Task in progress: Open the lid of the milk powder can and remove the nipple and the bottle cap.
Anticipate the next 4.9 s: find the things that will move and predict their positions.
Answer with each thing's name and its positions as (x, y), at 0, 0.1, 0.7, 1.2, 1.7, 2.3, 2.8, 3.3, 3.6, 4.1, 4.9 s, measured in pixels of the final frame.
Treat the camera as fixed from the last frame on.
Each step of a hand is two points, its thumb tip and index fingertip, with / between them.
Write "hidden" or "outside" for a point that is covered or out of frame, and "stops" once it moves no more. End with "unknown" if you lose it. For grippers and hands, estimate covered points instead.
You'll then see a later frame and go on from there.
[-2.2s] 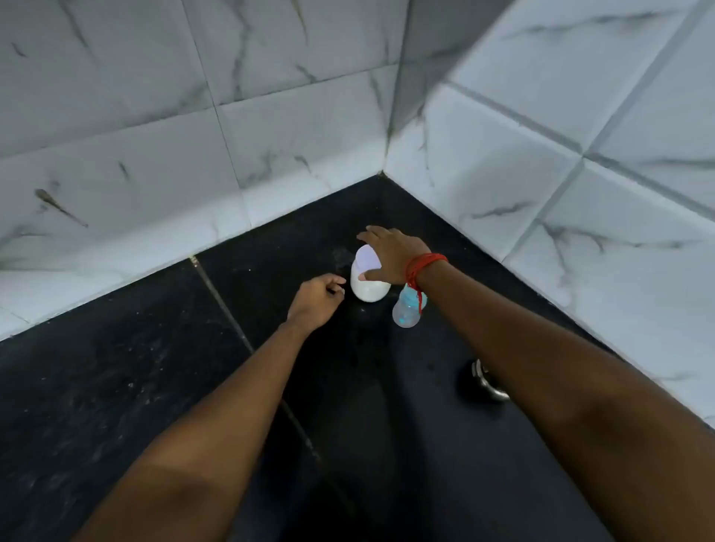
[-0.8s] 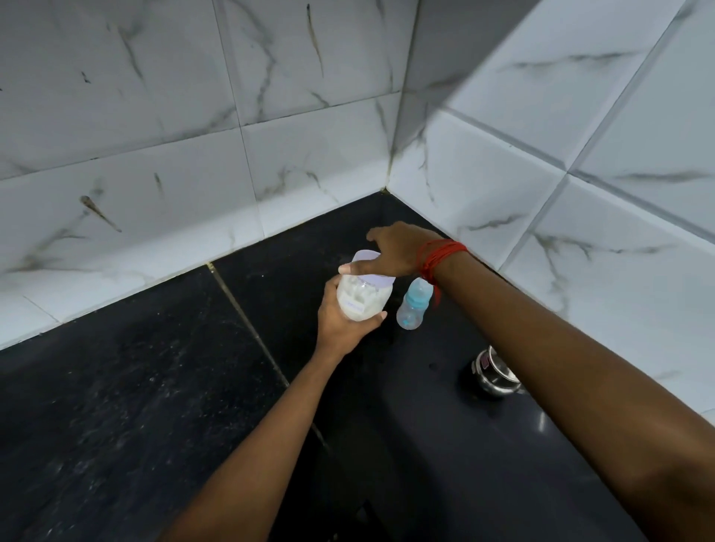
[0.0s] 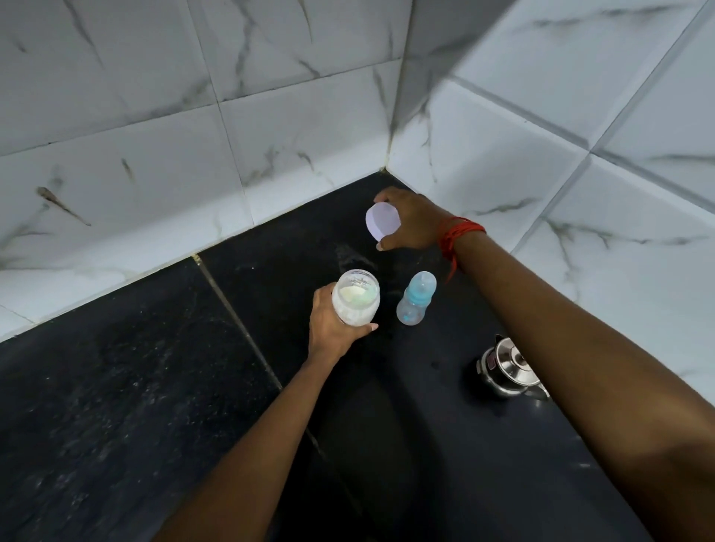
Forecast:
round lavender jar lid: (382, 221) (386, 225) (375, 264) (382, 262) stops
translucent baby bottle: (412, 310) (412, 310) (412, 310) (412, 310) (407, 337) (418, 352) (404, 339) (400, 334) (409, 335) (421, 362) (411, 359)
clear dome bottle cap: (423, 282) (423, 282) (423, 282) (430, 294) (437, 306) (449, 320) (440, 298) stops
bottle nipple with blue ring: (419, 295) (419, 295) (419, 295) (419, 295) (424, 324) (432, 334) (418, 318) (416, 311) (430, 311) (442, 333) (438, 344)
left hand: (378, 330)/(342, 288) (378, 331)/(345, 288) (375, 323)/(340, 283) (362, 330)/(330, 306) (422, 355)/(393, 305) (428, 376)/(421, 338) (415, 359)/(406, 325) (413, 351)/(400, 321) (431, 350)/(405, 326) (436, 384)/(416, 355) (428, 378)/(412, 348)
right hand: (380, 249)/(379, 203) (388, 251)/(386, 205) (381, 284)/(376, 246) (393, 285)/(411, 268) (425, 321)/(427, 301) (438, 332)/(436, 311) (440, 295)/(443, 289) (448, 287)/(443, 280) (419, 327)/(428, 315) (415, 334)/(442, 338) (424, 343)/(442, 320)

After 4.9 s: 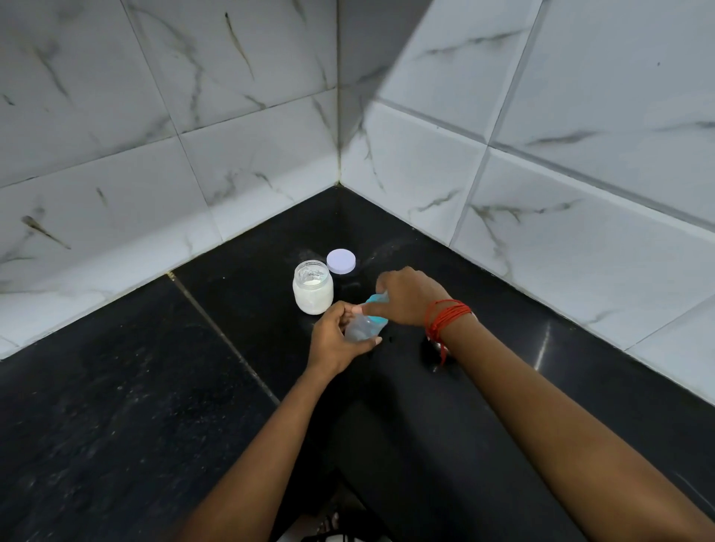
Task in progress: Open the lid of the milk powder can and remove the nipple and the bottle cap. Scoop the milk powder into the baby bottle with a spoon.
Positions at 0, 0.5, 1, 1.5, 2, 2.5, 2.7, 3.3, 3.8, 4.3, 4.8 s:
clear jar of milk powder: (313, 289) (313, 289) (313, 289) (313, 289) (313, 289) (312, 282) (318, 277) (325, 267) (327, 269) (321, 279) (324, 283)
translucent baby bottle: (362, 327) (370, 325) stops
bottle nipple with blue ring: (377, 305) (384, 292) (409, 280) (414, 299) stops
small pale green scoop: hidden hidden hidden hidden (320, 270) (326, 273) (328, 275) (333, 263) (334, 268) (331, 274) (341, 261)
left hand: (378, 341)/(360, 317) (384, 341)/(368, 314) (384, 342)/(371, 317) (376, 348)/(361, 317) (323, 311)/(289, 269) (326, 303)/(312, 262) (335, 298)/(315, 256) (339, 285)/(313, 245) (340, 289)/(320, 249) (338, 303)/(312, 257) (341, 306)/(313, 264)
right hand: (365, 306)/(382, 289) (378, 304)/(385, 290) (413, 287)/(415, 272) (400, 291)/(416, 277) (322, 271)/(320, 263) (341, 268)/(336, 273) (340, 266)/(339, 268) (369, 287)/(363, 284) (372, 283)/(363, 286) (340, 272)/(336, 274) (364, 263)/(361, 271)

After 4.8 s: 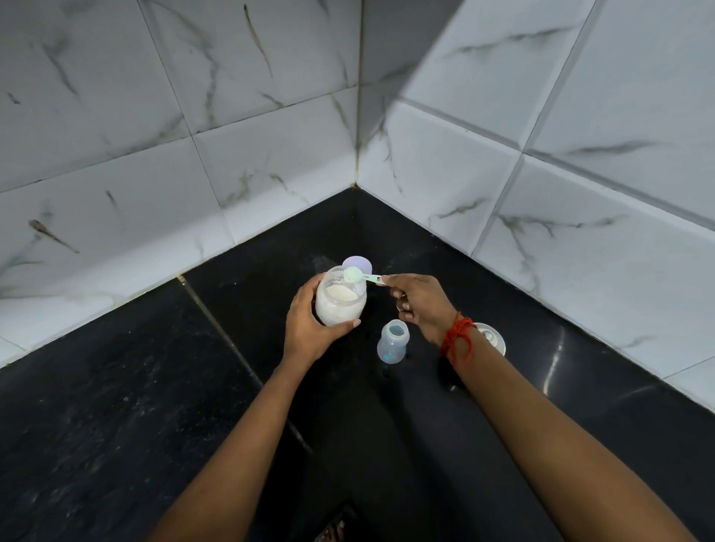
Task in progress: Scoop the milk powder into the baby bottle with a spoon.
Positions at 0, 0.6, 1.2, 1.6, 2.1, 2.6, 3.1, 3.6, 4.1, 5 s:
translucent baby bottle: (393, 342) (393, 342) (396, 342) (404, 332) (409, 330) (406, 327) (400, 327) (404, 328) (401, 331) (408, 332)
small pale green scoop: (360, 276) (394, 292) (420, 312) (426, 312) (427, 315) (424, 312) (415, 310) (440, 295) (368, 274) (349, 294)
left hand: (358, 323)/(330, 277) (355, 333)/(317, 309) (408, 360)/(396, 334) (422, 348)/(399, 326) (428, 345)/(403, 321) (426, 340)/(401, 318) (421, 340)/(397, 319) (419, 344)/(403, 319) (411, 351)/(396, 330) (419, 354)/(405, 329)
right hand: (385, 279)/(381, 287) (422, 298)/(417, 309) (449, 318)/(445, 328) (455, 317)/(449, 317) (460, 329)/(457, 323) (457, 324)/(449, 320) (452, 325)/(447, 326) (463, 312)/(456, 315) (385, 269)/(383, 275) (505, 331)/(508, 348)

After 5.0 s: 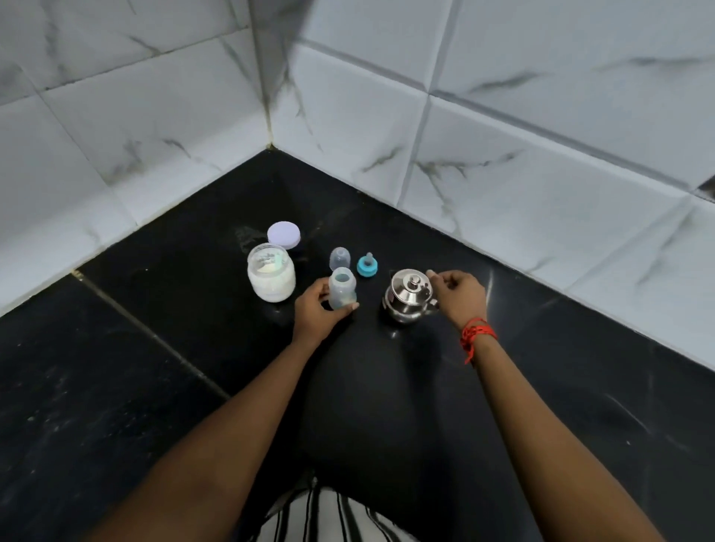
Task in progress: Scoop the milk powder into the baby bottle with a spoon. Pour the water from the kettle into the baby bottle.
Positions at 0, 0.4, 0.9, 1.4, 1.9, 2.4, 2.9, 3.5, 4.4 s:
translucent baby bottle: (342, 289) (352, 304) (347, 299) (354, 294) (355, 294) (355, 295) (352, 294) (357, 287) (358, 291)
small steel kettle: (408, 296) (411, 300) (437, 262) (412, 260) (391, 262) (384, 255) (385, 250) (390, 252) (398, 250)
left hand: (356, 309)/(339, 287) (366, 324)/(349, 301) (360, 318)/(339, 293) (368, 312)/(343, 289) (370, 311)/(347, 288) (369, 313)/(345, 290) (365, 312)/(342, 288) (372, 302)/(352, 280) (370, 309)/(350, 284)
right hand: (430, 272)/(434, 288) (431, 298)/(429, 317) (460, 239)/(463, 262) (403, 231)/(431, 239) (383, 240)/(402, 245) (374, 234)/(399, 238) (381, 229)/(401, 233) (383, 232)/(403, 236) (390, 233)/(415, 237)

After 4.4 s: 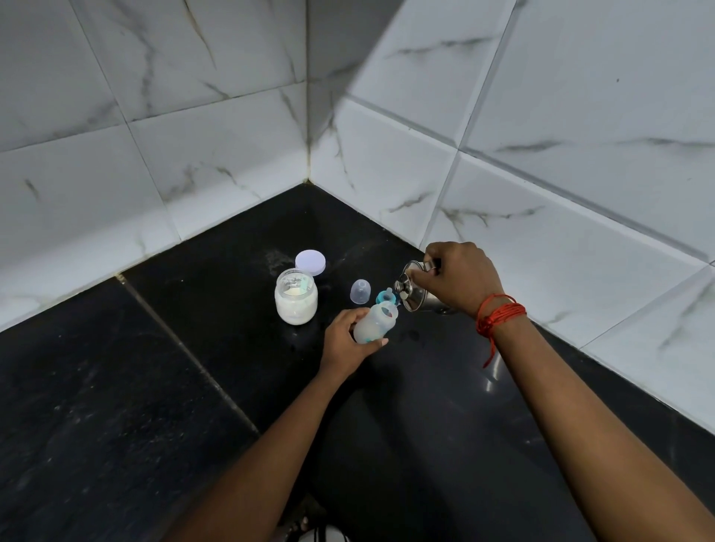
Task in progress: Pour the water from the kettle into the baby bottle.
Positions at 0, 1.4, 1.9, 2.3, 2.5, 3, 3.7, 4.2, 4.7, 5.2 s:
translucent baby bottle: (375, 323) (380, 328) (380, 324) (382, 325) (381, 324) (381, 324) (383, 322) (384, 319) (384, 318) (390, 310)
small steel kettle: (421, 287) (448, 252) (452, 249) (451, 251) (451, 251) (452, 252) (453, 252) (445, 255) (441, 256) (459, 285)
left hand: (385, 342)/(368, 316) (392, 346)/(377, 321) (391, 343)/(375, 319) (393, 344)/(377, 319) (392, 342)/(376, 318) (392, 343)/(378, 317) (395, 341)/(378, 317) (395, 338)/(378, 313) (395, 336)/(378, 313) (401, 329)/(385, 306)
right hand: (413, 271)/(437, 278) (439, 230)/(466, 238) (442, 224)/(469, 232) (440, 224)/(466, 229) (440, 223)/(465, 230) (441, 223)/(467, 230) (440, 229)/(467, 234) (434, 232)/(461, 235) (431, 232)/(456, 235) (446, 260)/(469, 272)

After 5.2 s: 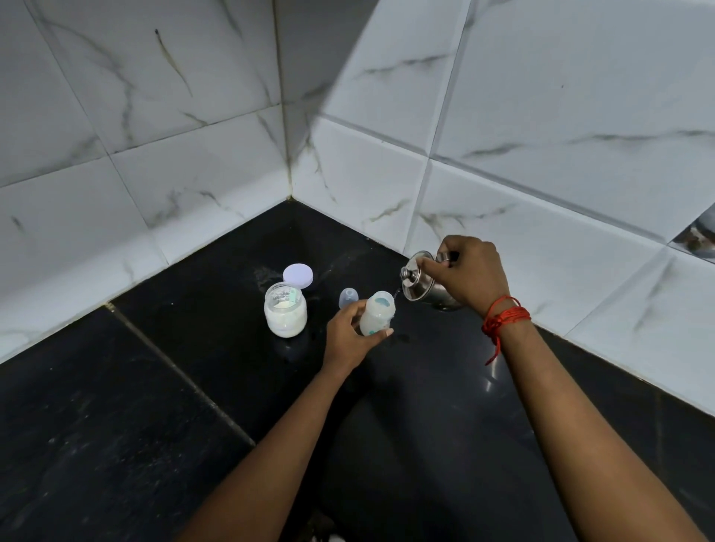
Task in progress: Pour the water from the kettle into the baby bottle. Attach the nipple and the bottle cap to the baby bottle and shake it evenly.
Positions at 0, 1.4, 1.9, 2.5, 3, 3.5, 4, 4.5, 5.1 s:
translucent baby bottle: (377, 314) (383, 321) (380, 328) (377, 336) stops
bottle nipple with blue ring: (373, 302) (373, 302) (373, 302) (371, 303) (379, 285) (381, 320) (379, 324) stops
small steel kettle: (429, 280) (462, 335) (453, 317) stops
left hand: (389, 332)/(372, 311) (393, 338)/(377, 314) (392, 344)/(375, 320) (388, 349)/(372, 326) stops
right hand: (423, 261)/(445, 270) (480, 326)/(481, 339) (504, 316)/(499, 338) (368, 316)/(369, 292) (378, 297)/(374, 276) (388, 329)/(371, 313) (390, 331)/(369, 309) (385, 327)/(371, 311) (345, 308)/(369, 291)

